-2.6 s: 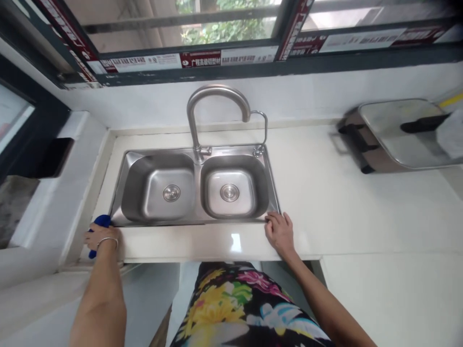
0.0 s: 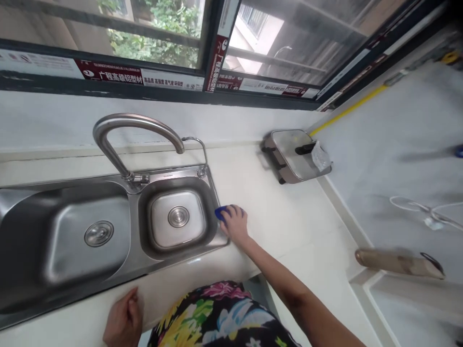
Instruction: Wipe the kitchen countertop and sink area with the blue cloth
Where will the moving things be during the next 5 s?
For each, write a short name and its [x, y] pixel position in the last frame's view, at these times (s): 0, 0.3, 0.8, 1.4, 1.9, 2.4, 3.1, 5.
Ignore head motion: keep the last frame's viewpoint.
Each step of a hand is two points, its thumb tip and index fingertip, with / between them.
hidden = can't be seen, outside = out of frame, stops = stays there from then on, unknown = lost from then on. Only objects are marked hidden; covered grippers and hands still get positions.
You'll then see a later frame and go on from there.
blue cloth: [223, 213] [216, 188] [211, 169] [212, 169] [220, 200] [229, 237] [217, 188] [212, 171]
right hand: [222, 222]/[221, 213] [214, 194]/[214, 189] [211, 170]/[209, 165] [209, 176]/[208, 171] [218, 210]/[216, 204] [229, 246]/[226, 240] [214, 191]/[214, 188] [212, 170]/[210, 169]

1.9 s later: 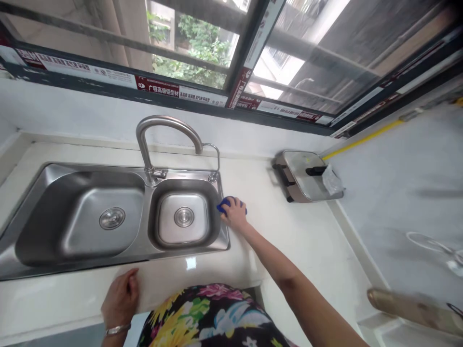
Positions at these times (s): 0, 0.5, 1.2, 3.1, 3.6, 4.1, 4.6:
blue cloth: [226, 204] [230, 241] [225, 193] [223, 177] [233, 221] [236, 267] [227, 219]
right hand: [223, 214]/[222, 208] [229, 250]/[226, 244] [222, 196]/[222, 193] [223, 176]/[221, 175] [233, 222]/[231, 219] [234, 265]/[231, 258] [224, 224]/[221, 218]

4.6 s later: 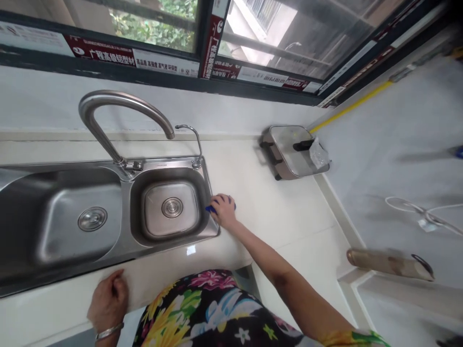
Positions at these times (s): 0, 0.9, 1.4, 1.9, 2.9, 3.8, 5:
blue cloth: [214, 207] [215, 216] [193, 238] [149, 254] [142, 256] [116, 209] [128, 253]
left hand: [119, 279]/[122, 272] [118, 280]/[122, 272] [119, 284]/[123, 275] [120, 287]/[125, 278] [79, 302]/[87, 292] [82, 304]/[91, 293] [81, 298]/[88, 289]
right hand: [212, 212]/[208, 207] [212, 222]/[212, 217] [188, 238]/[193, 237] [146, 261]/[147, 255] [141, 264]/[140, 256] [112, 213]/[112, 209] [131, 256]/[131, 251]

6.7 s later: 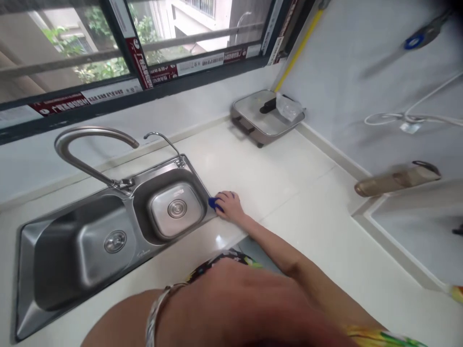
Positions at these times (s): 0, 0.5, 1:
blue cloth: [215, 203] [291, 241] [285, 215]
right hand: [217, 209]/[215, 203] [289, 243]/[290, 238] [283, 217]/[283, 214]

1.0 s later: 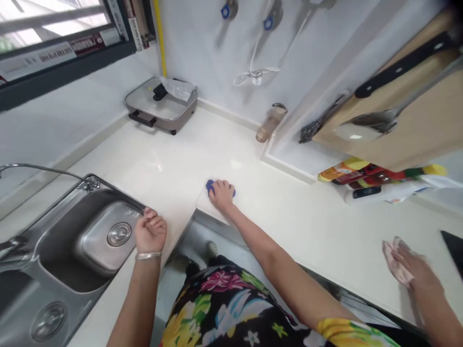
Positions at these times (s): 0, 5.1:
blue cloth: [213, 187] [196, 107]
right hand: [211, 191]/[213, 187] [196, 109]/[194, 104]

